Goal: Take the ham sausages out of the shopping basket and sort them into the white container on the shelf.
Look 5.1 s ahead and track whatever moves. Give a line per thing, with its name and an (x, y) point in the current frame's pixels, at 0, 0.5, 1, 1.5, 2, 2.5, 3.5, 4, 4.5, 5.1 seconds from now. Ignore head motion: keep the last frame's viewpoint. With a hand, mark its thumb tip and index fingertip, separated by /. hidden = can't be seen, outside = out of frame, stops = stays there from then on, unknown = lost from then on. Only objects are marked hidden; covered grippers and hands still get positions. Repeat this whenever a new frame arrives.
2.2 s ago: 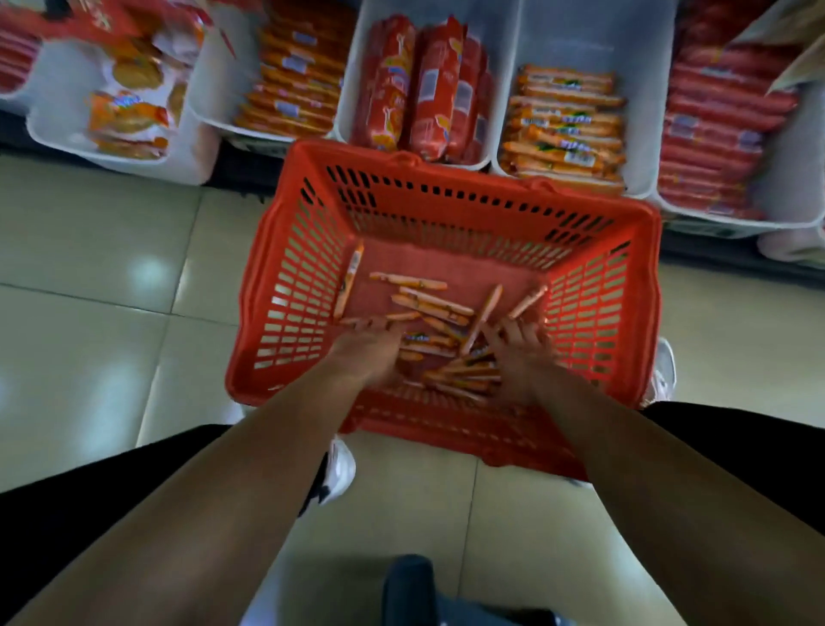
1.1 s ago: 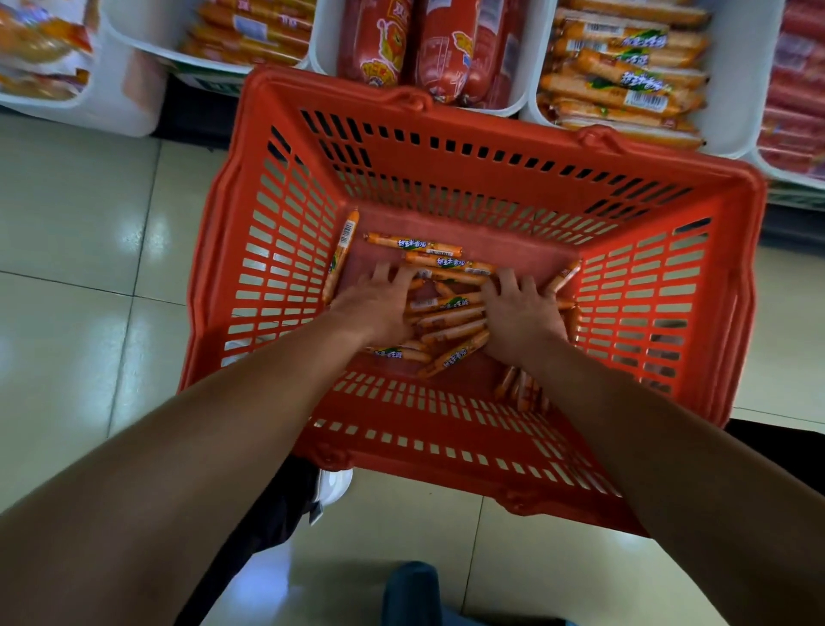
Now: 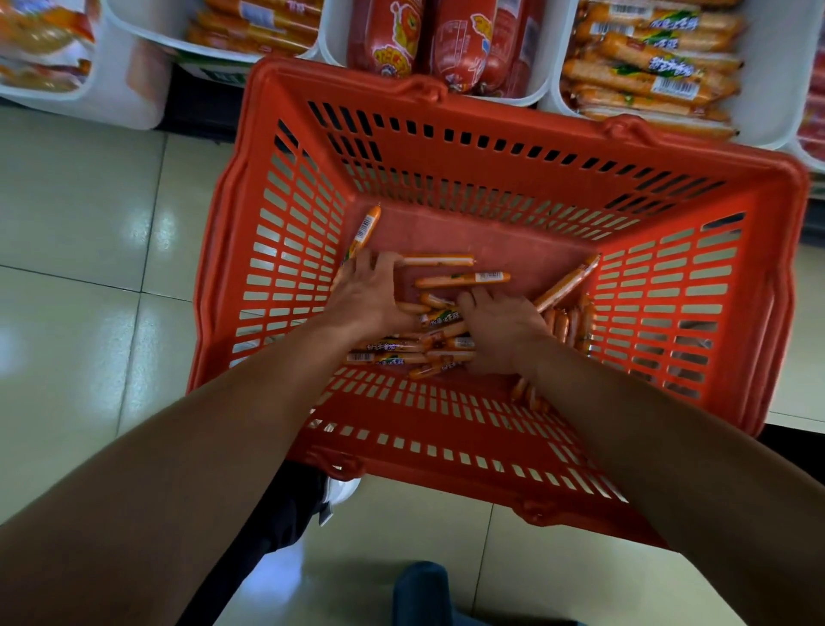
bunch of orange ham sausages: (467, 325) (466, 328) (508, 257) (511, 257) (508, 261) (529, 261) (742, 16) (668, 61) (718, 32) (732, 45)
bunch of orange ham sausages: (393, 333) (389, 328) (416, 328) (422, 333) (430, 339) (407, 312) outside outside outside outside
left hand: (425, 321)/(402, 259) (403, 302)/(371, 229) (405, 346)/(391, 283) (408, 351)/(404, 306) (412, 370)/(410, 324) (386, 347)/(388, 314) (488, 56)/outside (488, 60)/(462, 16) (538, 81)/(524, 33) (693, 19)/outside
right hand: (470, 373)/(465, 308) (469, 363)/(468, 321) (492, 297)/(517, 282) (498, 297)/(518, 273) (496, 300)/(519, 277) (514, 314)/(532, 272) (742, 104)/(749, 25) (639, 128)/(644, 50) (752, 54)/(741, 20) (743, 76)/(735, 59)

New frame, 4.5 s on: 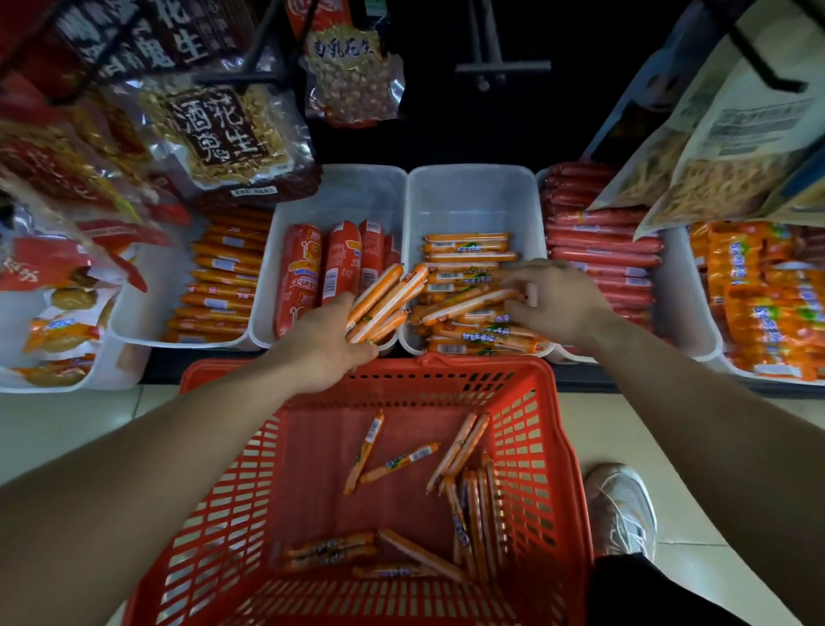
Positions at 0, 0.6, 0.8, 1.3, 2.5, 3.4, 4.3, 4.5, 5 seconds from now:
bunch of orange ham sausages: (382, 307) (480, 259) (479, 287) (465, 280) hidden hidden hidden hidden hidden
orange ham sausage: hidden hidden hidden (445, 244) (409, 239) (459, 212) stops
left hand: (377, 347)/(362, 324) (474, 289)/(471, 250) (462, 298)/(472, 274) (427, 254)/(436, 248) (350, 259)/(357, 255) (361, 258)/(369, 253) (374, 265)/(382, 260) (374, 264)/(382, 260) (377, 274)/(381, 269)
right hand: (510, 305)/(501, 286) (511, 316)/(507, 305) (523, 311)/(520, 280) (488, 312)/(485, 275) (410, 264)/(412, 264) (466, 226)/(465, 221) (441, 287)/(449, 230) (445, 329)/(446, 266) (447, 301)/(445, 266)

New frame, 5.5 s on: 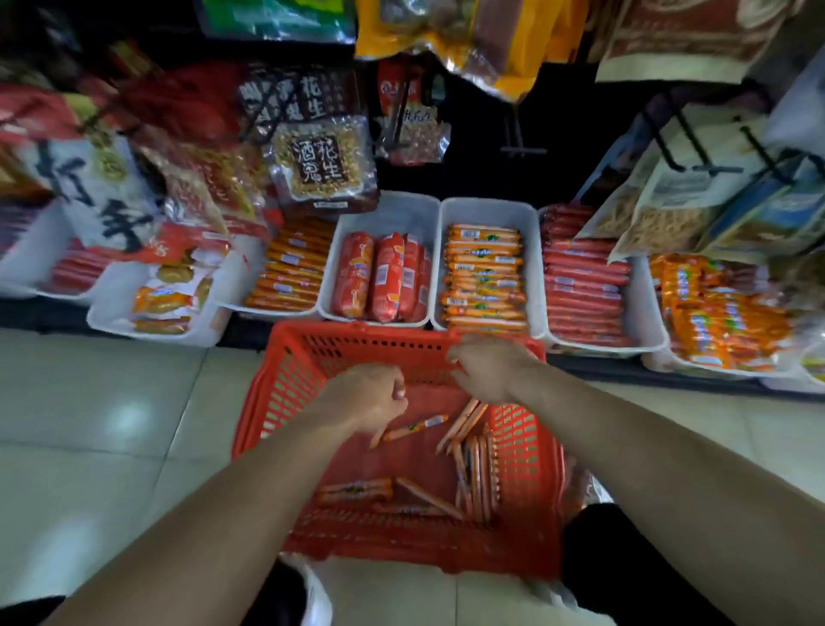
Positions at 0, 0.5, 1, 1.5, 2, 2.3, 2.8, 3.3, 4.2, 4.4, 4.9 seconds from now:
bunch of orange ham sausages: (474, 475) (471, 462) (432, 470) (426, 483) (427, 484) (437, 457) (483, 326) (483, 290) (496, 300) stops
pair of orange ham sausages: (402, 428) (402, 428) (402, 414) (413, 418) (386, 413) (372, 412) (379, 332) (375, 303) (494, 274) (501, 276) (496, 280)
left hand: (406, 399)/(399, 390) (391, 468)/(374, 445) (398, 438)/(378, 398) (404, 433)/(399, 407) (372, 427)/(369, 415) (360, 430)/(356, 411) (353, 355)/(355, 331) (366, 320)/(365, 301) (479, 282)/(493, 265) (492, 293)/(497, 257) (484, 286)/(490, 273)
right hand: (452, 372)/(451, 362) (452, 470)/(490, 438) (430, 496)/(451, 459) (432, 497)/(435, 476) (427, 496)/(434, 475) (430, 474)/(436, 454) (482, 350)/(487, 322) (481, 305)/(477, 286) (544, 302)/(547, 281) (539, 302)/(545, 284) (523, 305)/(523, 276)

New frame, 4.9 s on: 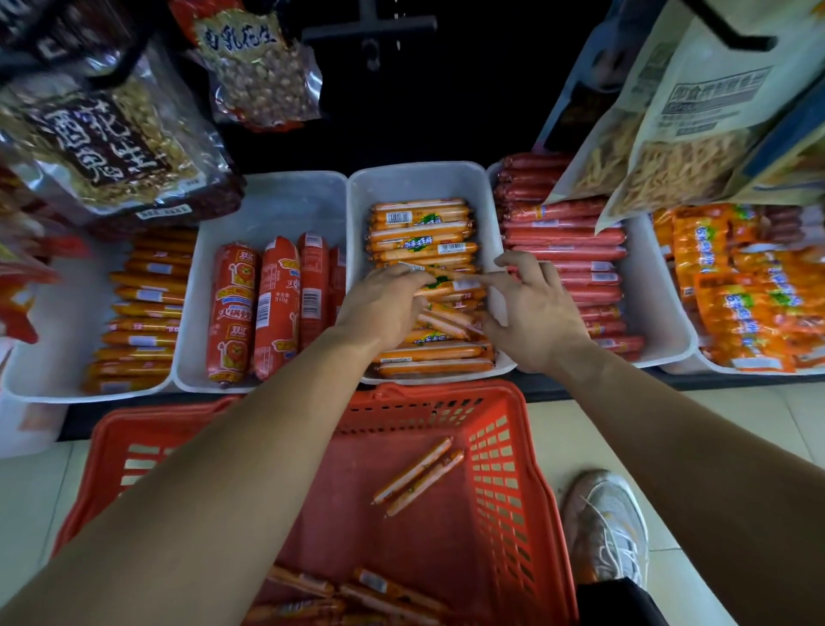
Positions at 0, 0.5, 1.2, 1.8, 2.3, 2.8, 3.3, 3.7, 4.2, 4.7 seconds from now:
bunch of orange ham sausages: (393, 599) (393, 599) (393, 599) (393, 599) (393, 599) (393, 599) (360, 597) (397, 557) (401, 481) (385, 496)
pair of orange ham sausages: (299, 594) (299, 594) (299, 594) (299, 594) (299, 594) (299, 594) (305, 594) (316, 561) (314, 532) (290, 508)
left hand: (423, 296)/(431, 273) (444, 323)/(434, 278) (442, 310)/(434, 281) (435, 293)/(438, 266) (322, 362)/(322, 325) (285, 616)/(275, 563) (304, 613)/(299, 551) (283, 564)/(298, 534) (287, 557)/(287, 528) (271, 547)/(264, 525)
right hand: (482, 318)/(478, 274) (482, 326)/(477, 276) (485, 327)/(482, 276) (485, 331)/(483, 282) (478, 325)/(470, 269) (380, 589)/(381, 549) outside/(361, 562) (406, 587)/(399, 545) (417, 486)/(392, 455) (361, 561)/(386, 510)

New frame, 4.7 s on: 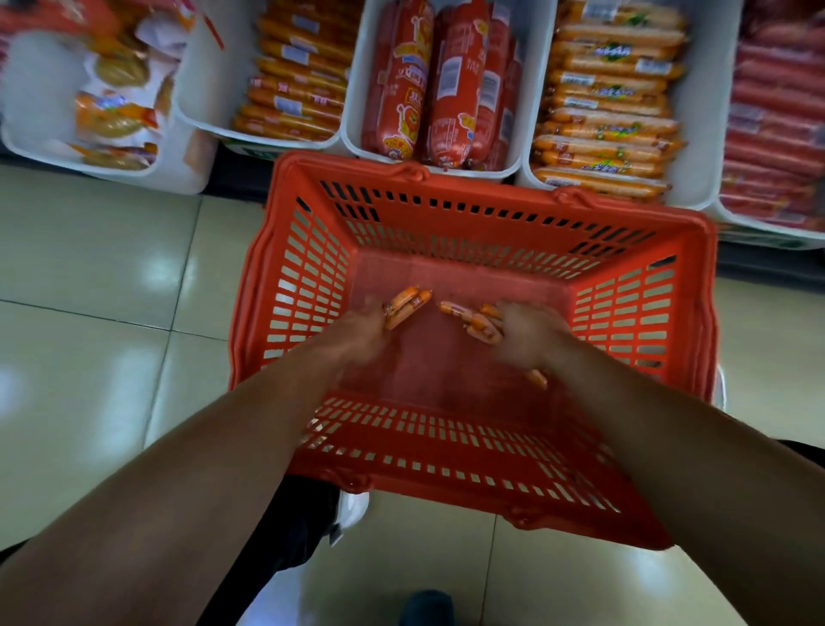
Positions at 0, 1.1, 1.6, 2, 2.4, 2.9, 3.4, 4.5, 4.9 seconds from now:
bunch of orange ham sausages: (482, 324) (596, 150) (606, 160) (606, 160) (606, 160) hidden hidden hidden hidden
pair of orange ham sausages: (404, 307) (452, 104) (545, 114) (646, 102) (642, 64) hidden hidden hidden hidden
left hand: (390, 330)/(380, 314) (444, 135)/(428, 98) (528, 138)/(520, 100) (627, 113)/(642, 75) (645, 145)/(643, 83) (631, 93)/(648, 46) (661, 106)/(675, 49) (640, 49)/outside (656, 107)/(646, 41)
right hand: (474, 357)/(494, 329) (647, 168)/(645, 107) (718, 153)/(740, 99) (718, 146)/(734, 105) (700, 134)/(705, 108) (715, 119)/(735, 80) (724, 112)/(736, 77) stops

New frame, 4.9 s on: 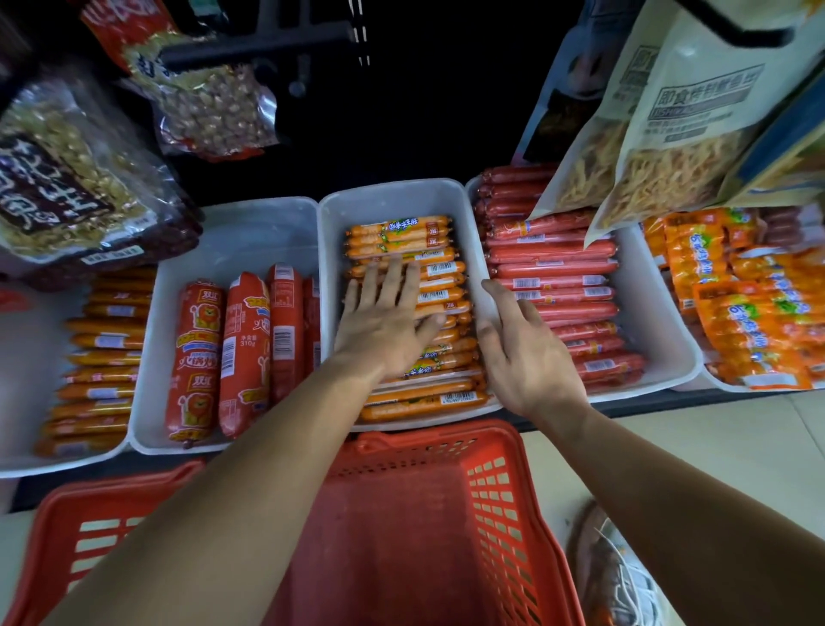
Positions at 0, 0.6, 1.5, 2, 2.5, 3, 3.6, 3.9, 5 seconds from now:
left hand: (441, 309)/(414, 259) (450, 404)/(440, 305) (441, 362)/(432, 289) (427, 286)/(392, 244) (422, 282)/(394, 244) (406, 245)/(358, 219) (398, 231)/(380, 223) (399, 256)/(381, 248) (379, 301)/(383, 304)
right hand: (485, 317)/(482, 280) (487, 318)/(485, 279) (486, 318)/(485, 279) (486, 325)/(481, 287) (483, 315)/(480, 279) (484, 318)/(480, 279) (483, 319)/(481, 279) (483, 319)/(482, 277) (407, 327)/(402, 267)

